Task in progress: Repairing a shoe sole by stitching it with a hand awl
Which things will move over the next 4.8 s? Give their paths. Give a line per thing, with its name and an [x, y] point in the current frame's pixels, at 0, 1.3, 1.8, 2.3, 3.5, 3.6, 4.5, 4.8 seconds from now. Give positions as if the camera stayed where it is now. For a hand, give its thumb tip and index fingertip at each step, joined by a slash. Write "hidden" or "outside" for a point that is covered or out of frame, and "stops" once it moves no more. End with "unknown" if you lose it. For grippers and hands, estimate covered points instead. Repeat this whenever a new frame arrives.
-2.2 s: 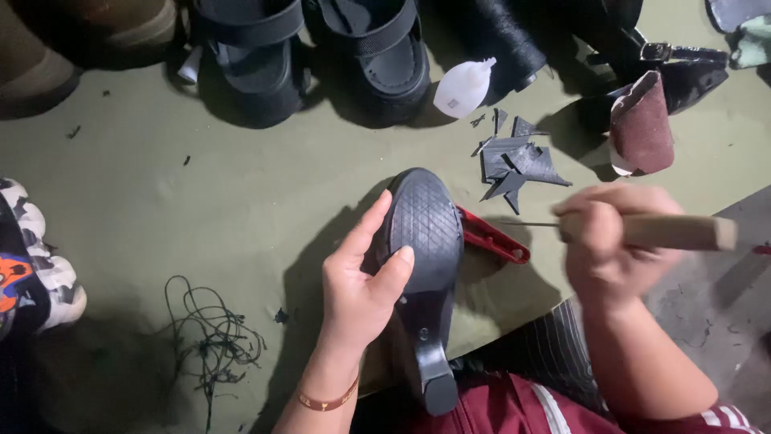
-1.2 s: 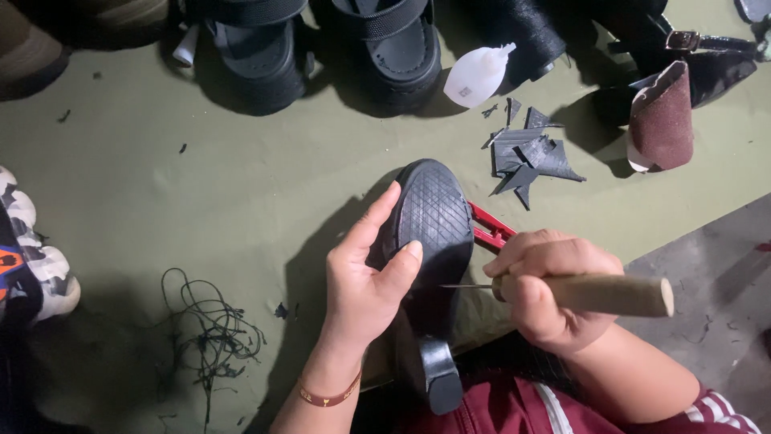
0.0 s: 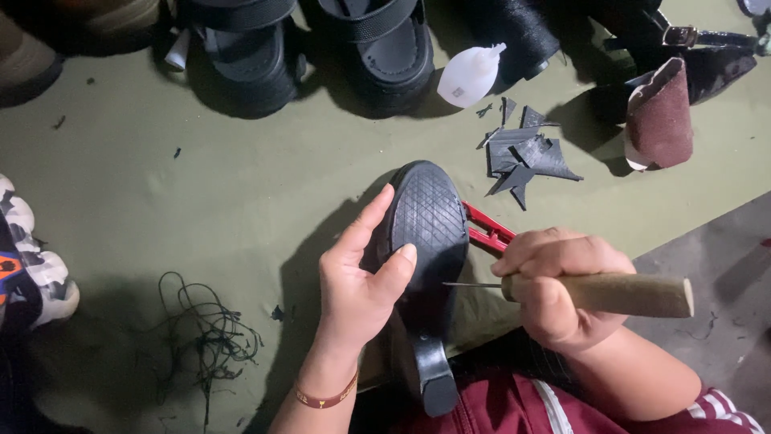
black heeled shoe: [428, 286] [427, 287] [423, 284] [425, 282] [433, 292] [431, 301] [393, 300] [393, 290]
wooden-handled awl: [576, 292] [635, 305] [552, 311] [551, 282] [682, 217] [705, 230] [649, 263] [720, 349]
left hand: [408, 248]/[389, 193] [407, 247]/[388, 192] [406, 246]/[385, 191] [407, 246]/[386, 193] [421, 256]/[397, 190] [427, 259]/[416, 195] [450, 288]/[449, 272] [487, 312]/[474, 272]
right hand: [538, 276]/[532, 276] [581, 274]/[580, 283] [502, 292]/[503, 290] [512, 268]/[517, 266] [752, 207]/[694, 209] [733, 214]/[706, 230] [600, 276]/[567, 253] outside/[760, 371]

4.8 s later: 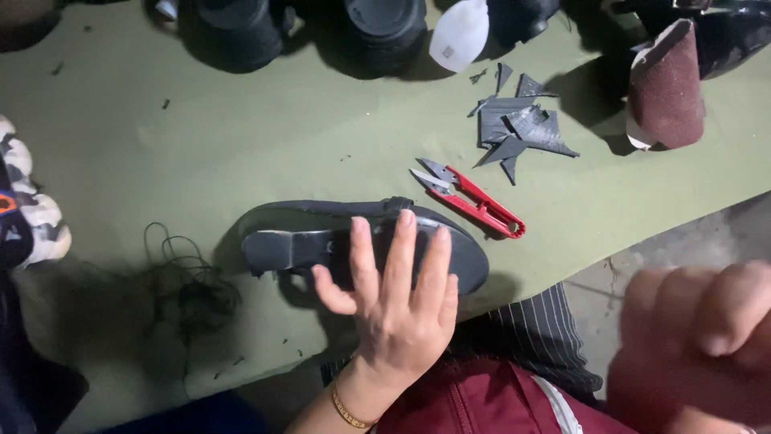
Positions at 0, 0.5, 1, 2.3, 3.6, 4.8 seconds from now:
wooden-handled awl: [687, 323] [600, 293] [595, 299] [605, 306] [574, 339] [581, 292]
left hand: [451, 275]/[445, 236] [438, 255]/[449, 230] [443, 253]/[447, 227] [442, 257]/[446, 227] [431, 249]/[446, 226] [442, 254]/[444, 220]
right hand: [745, 340]/[727, 349] [693, 341]/[600, 304] [665, 355]/[583, 313] [690, 367]/[594, 317] [645, 394]/[571, 350] [659, 349]/[571, 301]

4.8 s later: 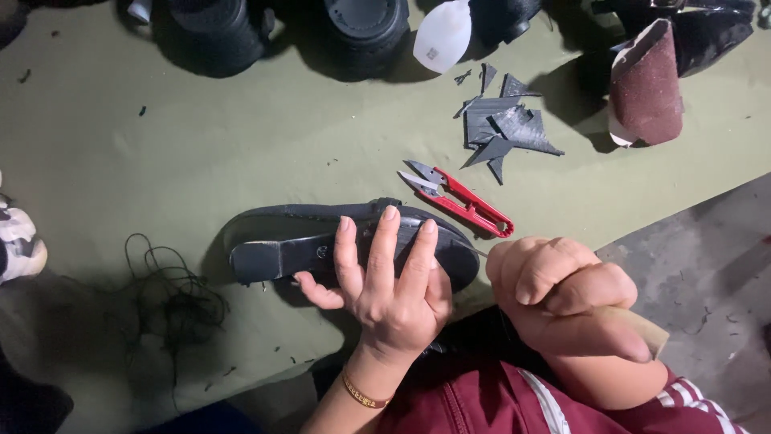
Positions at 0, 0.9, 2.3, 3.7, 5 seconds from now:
wooden-handled awl: [569, 297] [563, 336] [556, 289] [556, 346] [551, 290]
left hand: [431, 261]/[433, 226] [421, 255]/[435, 230] [429, 261]/[430, 228] [417, 260]/[432, 229] [419, 259]/[419, 235]
right hand: [643, 351]/[559, 304] [628, 385]/[554, 346] [625, 330]/[543, 294] [622, 394]/[548, 359] [621, 317]/[543, 293]

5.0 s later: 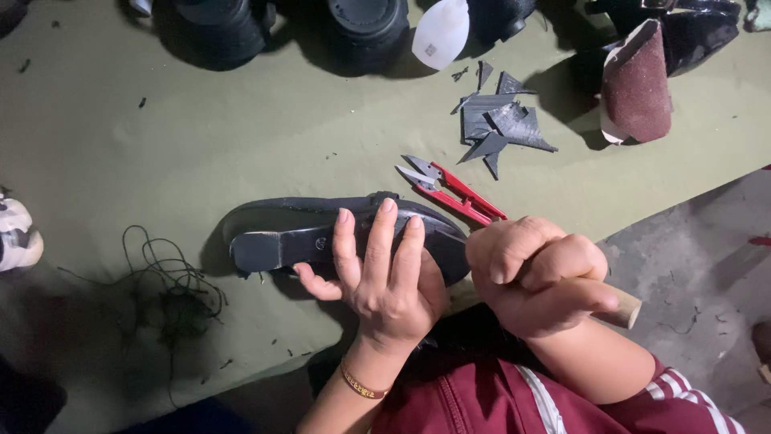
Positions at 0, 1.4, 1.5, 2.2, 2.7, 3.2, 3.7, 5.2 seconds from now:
wooden-handled awl: [545, 275] [552, 342] [560, 335] [539, 282] [547, 303] [549, 329] [593, 319] [533, 299]
left hand: [417, 248]/[416, 225] [410, 256]/[417, 224] [408, 256]/[415, 225] [394, 247]/[407, 235] [402, 251]/[408, 235] [404, 252]/[410, 235] [403, 257]/[403, 238] [393, 254]/[392, 228]
right hand: [610, 298]/[537, 279] [618, 383]/[548, 353] [627, 377]/[550, 347] [599, 295]/[529, 285] [608, 320]/[540, 311] [605, 353]/[537, 336] [689, 356]/[580, 326] [584, 313]/[520, 302]

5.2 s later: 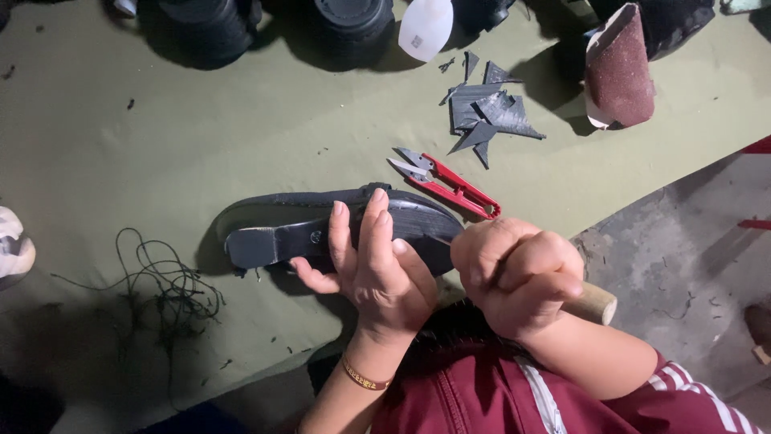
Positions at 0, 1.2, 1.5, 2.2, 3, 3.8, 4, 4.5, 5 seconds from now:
wooden-handled awl: [525, 276] [540, 326] [601, 317] [505, 232] [508, 265] [515, 301] [515, 310] [516, 336] [528, 350]
left hand: [388, 243]/[386, 217] [391, 247]/[380, 222] [394, 265]/[363, 214] [389, 252]/[386, 208] [382, 244]/[382, 208] [386, 260]/[380, 208] [382, 253]/[381, 208] [378, 246]/[382, 210] [383, 255]/[383, 209]
right hand: [575, 284]/[513, 281] [595, 355]/[527, 335] [699, 345]/[598, 325] [556, 227]/[498, 231] [557, 268]/[497, 268] [568, 313]/[511, 305] [560, 327]/[509, 312] [565, 369]/[507, 345] [573, 377]/[609, 406]

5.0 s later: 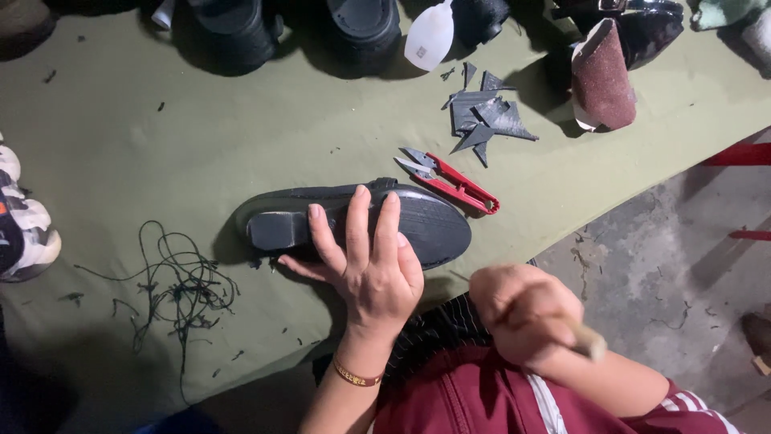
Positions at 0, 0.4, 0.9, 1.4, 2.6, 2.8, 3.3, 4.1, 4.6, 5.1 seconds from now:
wooden-handled awl: [530, 313] [527, 225] [491, 204] [493, 233] [505, 279] [507, 285] [508, 308] [500, 221] [477, 210] [474, 237]
left hand: [394, 238]/[392, 197] [394, 238]/[391, 202] [391, 234]/[389, 204] [391, 233]/[391, 203] [392, 239]/[390, 201] [394, 241]/[389, 203] [386, 235]/[389, 203] [390, 233]/[378, 203] stops
right hand: [572, 339]/[604, 351] [604, 249]/[516, 244] [527, 199]/[478, 213] [531, 236]/[483, 241] [539, 290]/[494, 288] [545, 297]/[498, 296] [547, 333]/[499, 321] [552, 225]/[497, 226] [507, 207]/[465, 220] [505, 238]/[466, 247]

